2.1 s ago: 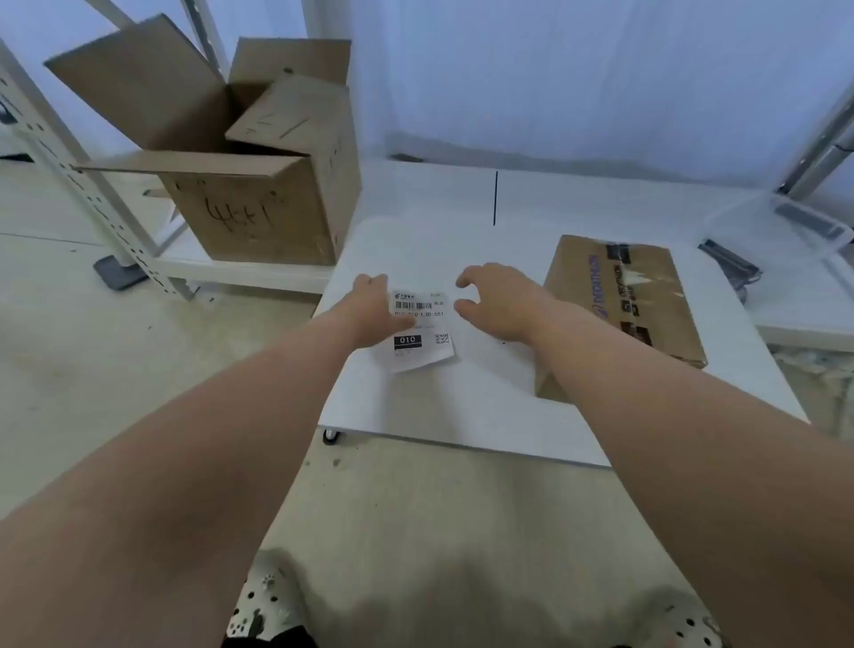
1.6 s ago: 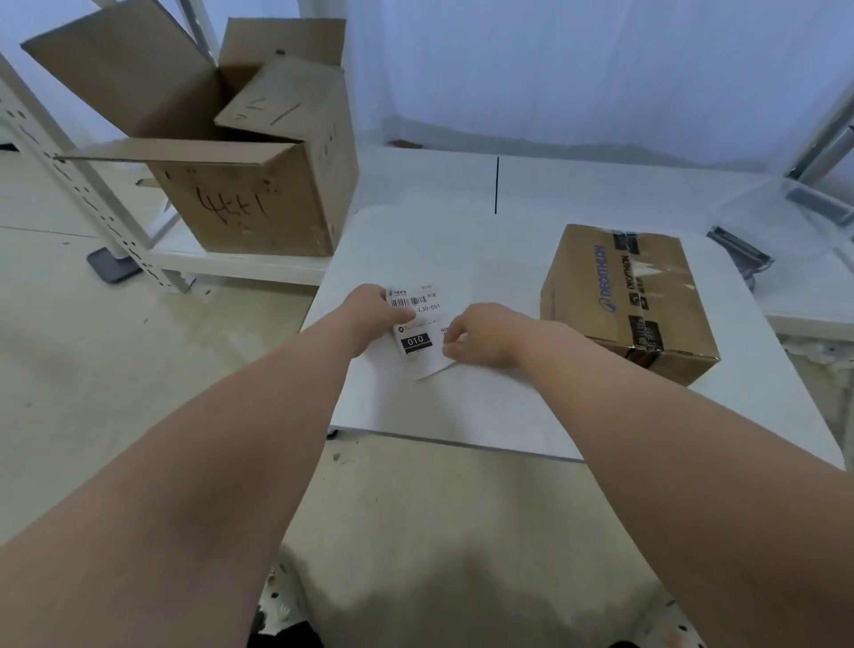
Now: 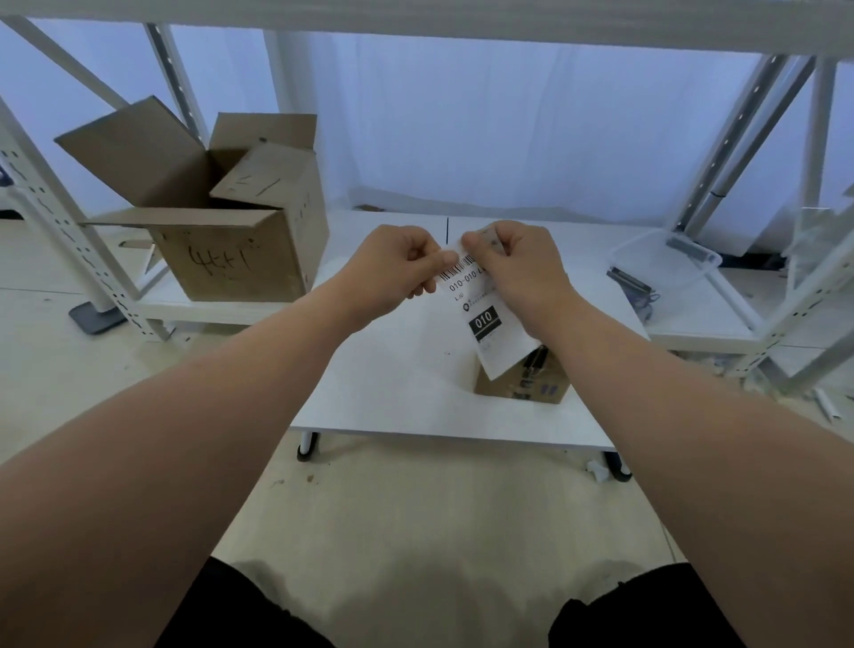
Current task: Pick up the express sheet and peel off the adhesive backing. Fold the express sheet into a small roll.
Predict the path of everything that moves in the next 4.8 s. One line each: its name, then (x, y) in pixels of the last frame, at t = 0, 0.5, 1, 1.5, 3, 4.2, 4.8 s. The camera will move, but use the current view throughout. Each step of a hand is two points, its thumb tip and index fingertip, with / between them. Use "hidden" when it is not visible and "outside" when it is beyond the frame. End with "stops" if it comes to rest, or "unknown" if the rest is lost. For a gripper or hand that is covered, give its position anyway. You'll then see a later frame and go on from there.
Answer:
white printed express label: (486, 315) (476, 302) (454, 276) (419, 310) (422, 306) (420, 307) (419, 274)
left hand: (456, 255)/(436, 272) (440, 265)/(437, 275) (424, 254)/(417, 264) (434, 258)/(431, 271) (431, 270)/(430, 282) (426, 271)/(425, 286) (419, 245)/(431, 258)
right hand: (464, 233)/(464, 255) (467, 222)/(487, 261) (460, 249)/(470, 240) (438, 258)/(432, 266) (436, 270)/(431, 277) (437, 272)/(433, 280) (429, 247)/(426, 248)

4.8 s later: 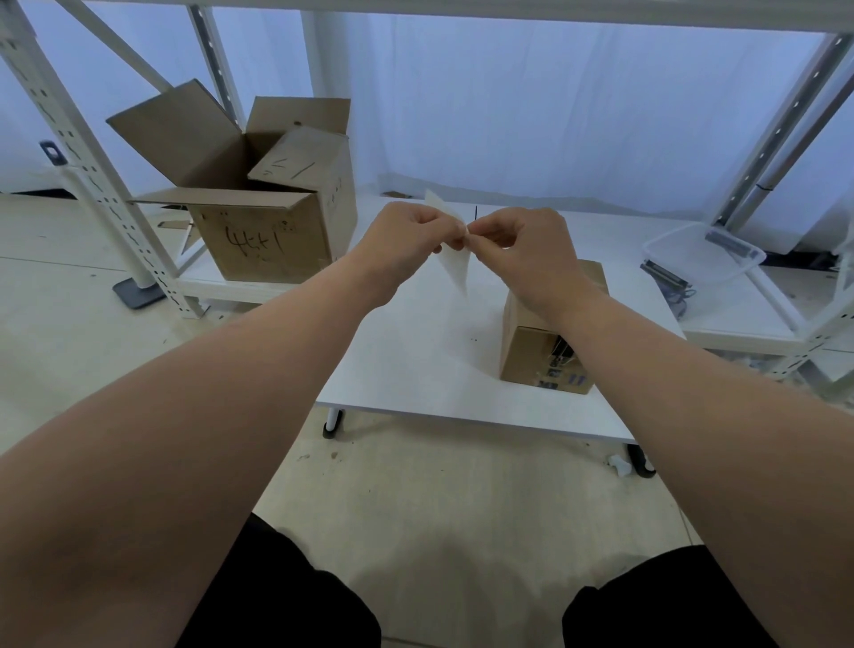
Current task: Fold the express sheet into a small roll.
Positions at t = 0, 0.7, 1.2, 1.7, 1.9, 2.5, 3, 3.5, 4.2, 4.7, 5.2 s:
white printed express label: (455, 258) (471, 250) (454, 256) (455, 227) (464, 221) (498, 249) (469, 232) (458, 235) (483, 271) (472, 245) (462, 241)
left hand: (457, 228)/(468, 242) (480, 215)/(464, 237) (467, 222)/(467, 228) (471, 231)/(464, 240) (475, 233)/(473, 242) (475, 234)/(469, 249) (467, 248)/(468, 262) (463, 239)/(458, 249) (474, 225)/(465, 242) (464, 233)/(458, 248) (466, 239)/(458, 251)
right hand: (467, 231)/(463, 231) (470, 223)/(462, 223) (468, 226)/(465, 227) (475, 234)/(468, 234) (476, 233)/(472, 237) (476, 231)/(476, 233) (473, 236)/(469, 242) (468, 236)/(466, 250) (469, 235)/(468, 247) (480, 235)/(478, 242) (472, 235)/(467, 240)

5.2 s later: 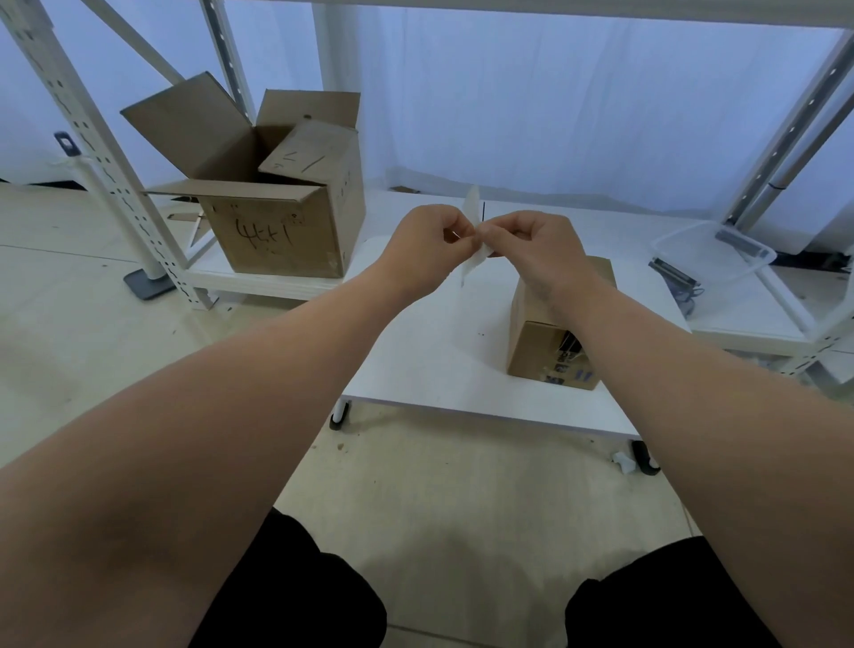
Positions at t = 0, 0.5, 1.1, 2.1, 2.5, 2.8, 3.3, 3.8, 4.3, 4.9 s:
white printed express label: (472, 235) (481, 246) (480, 257) (478, 255) (485, 263) (489, 262) (490, 265) (491, 260) (489, 257) (481, 262)
left hand: (477, 233)/(468, 245) (479, 244)/(470, 250) (482, 233)/(472, 246) (474, 241)/(467, 248) (481, 253)/(474, 261) (482, 254)/(476, 261) (488, 241)/(475, 253) (470, 245)/(466, 253) (463, 244)/(457, 248) (478, 244)/(470, 251)
right hand: (483, 229)/(477, 233) (488, 240)/(484, 245) (486, 243)/(478, 246) (492, 245)/(480, 241) (486, 254)/(481, 259) (491, 248)/(486, 254) (486, 251)/(477, 253) (480, 238)/(479, 244) (490, 246)/(486, 246) (481, 228)/(479, 236)

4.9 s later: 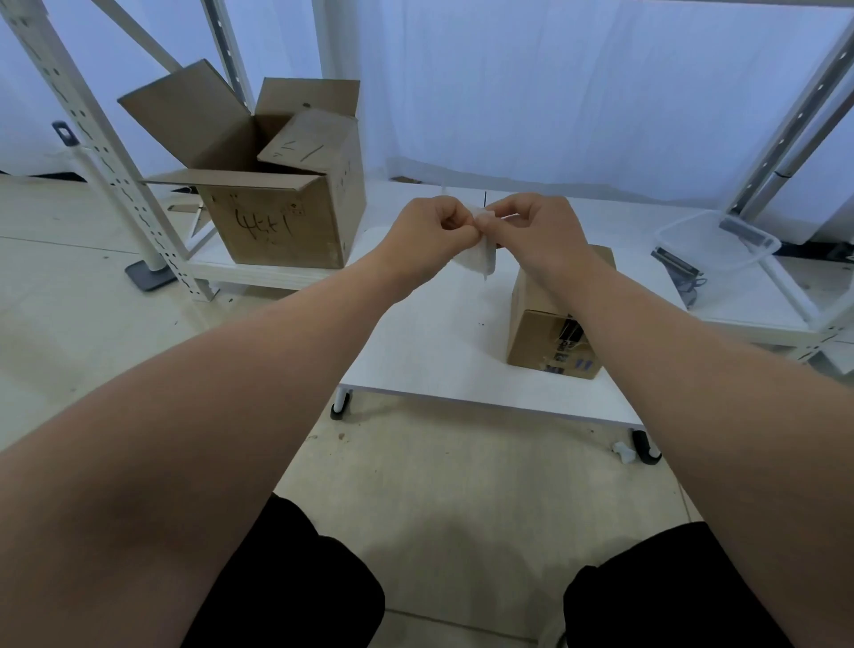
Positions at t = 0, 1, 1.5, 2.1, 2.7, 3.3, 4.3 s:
white printed express label: (480, 249) (487, 262) (485, 262) (475, 243) (467, 243) (480, 235) (481, 210)
left hand: (477, 231)/(469, 237) (488, 234)/(476, 248) (477, 233)/(470, 244) (460, 228)/(460, 234) (445, 231)/(444, 237) (486, 228)/(465, 238) (480, 226)/(470, 222)
right hand: (480, 215)/(478, 222) (479, 236)/(483, 238) (483, 232)/(483, 238) (493, 219)/(488, 225) (492, 223)/(488, 227) (502, 213)/(499, 215) (488, 222)/(491, 234)

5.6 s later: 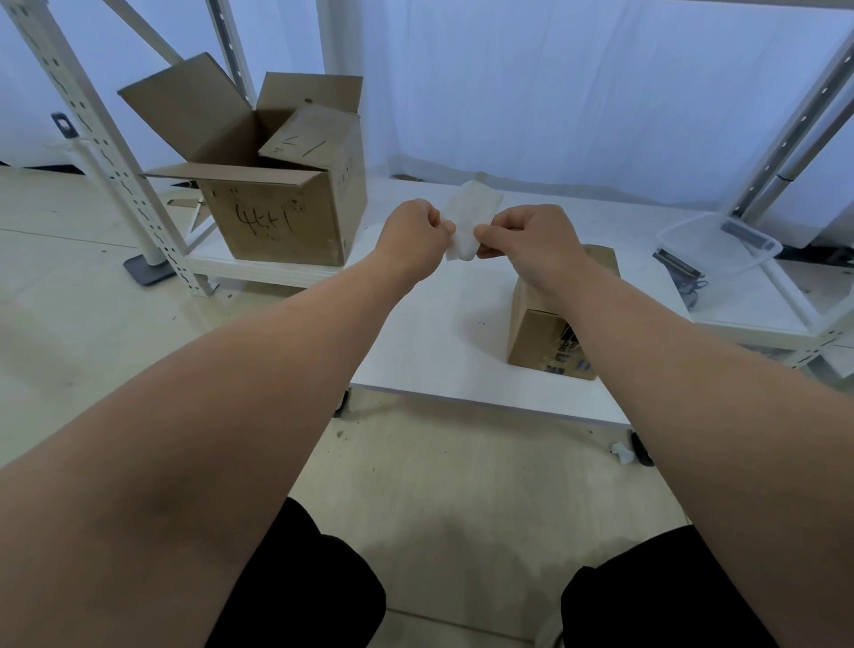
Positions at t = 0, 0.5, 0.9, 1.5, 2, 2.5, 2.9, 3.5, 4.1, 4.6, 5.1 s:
white printed express label: (471, 218) (496, 199) (489, 197) (485, 222) (479, 229) (477, 228) (501, 209) (508, 197) (503, 199) (491, 215) (484, 223)
translucent white backing paper: hidden hidden hidden hidden hidden hidden hidden hidden (477, 199) (462, 208) (454, 215)
left hand: (448, 218)/(443, 228) (479, 228)/(475, 236) (477, 219)/(469, 235) (456, 222)/(443, 239) (443, 224)/(433, 240) (443, 202)/(438, 208) (474, 195)/(465, 198) (498, 210)/(481, 218) (494, 226)/(462, 209) (463, 231)/(454, 231) (450, 233)/(437, 237)
right hand: (482, 230)/(481, 243) (503, 201)/(494, 218) (487, 223)/(490, 235) (481, 232)/(484, 241) (476, 237)/(481, 246) (482, 241)/(479, 235) (496, 214)/(495, 218) (490, 217)/(499, 213) (490, 219)/(492, 211) (482, 233)/(483, 230) (476, 239)/(480, 238)

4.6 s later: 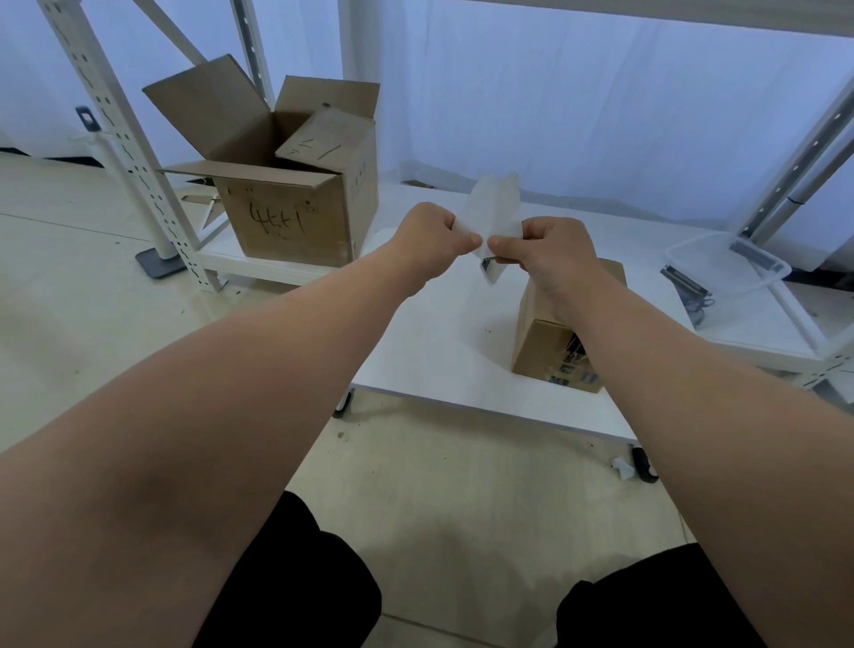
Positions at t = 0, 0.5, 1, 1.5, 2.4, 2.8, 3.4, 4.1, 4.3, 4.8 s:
white printed express label: (503, 224) (495, 232) (490, 238) (480, 257) (484, 271) (481, 272) (496, 279) (487, 284) (491, 285) (490, 277)
translucent white backing paper: (475, 216) (466, 223) (459, 230) (448, 263) (449, 274) (443, 275) (470, 283) (454, 289) stops
left hand: (475, 239)/(466, 238) (462, 240)/(449, 243) (450, 247)/(438, 244) (471, 239)/(459, 239) (460, 249)/(440, 256) (447, 249)/(434, 257) (480, 251)/(464, 242) (478, 251)/(475, 254) (476, 249)/(476, 251) (470, 240)/(464, 244)
right hand: (493, 241)/(494, 239) (488, 247)/(491, 247) (485, 257)/(491, 257) (476, 277)/(480, 258) (489, 249)/(490, 253) (486, 251)/(488, 255) (494, 257)/(483, 255) (469, 260)/(475, 263) (465, 249)/(478, 269) (484, 257)/(482, 267)

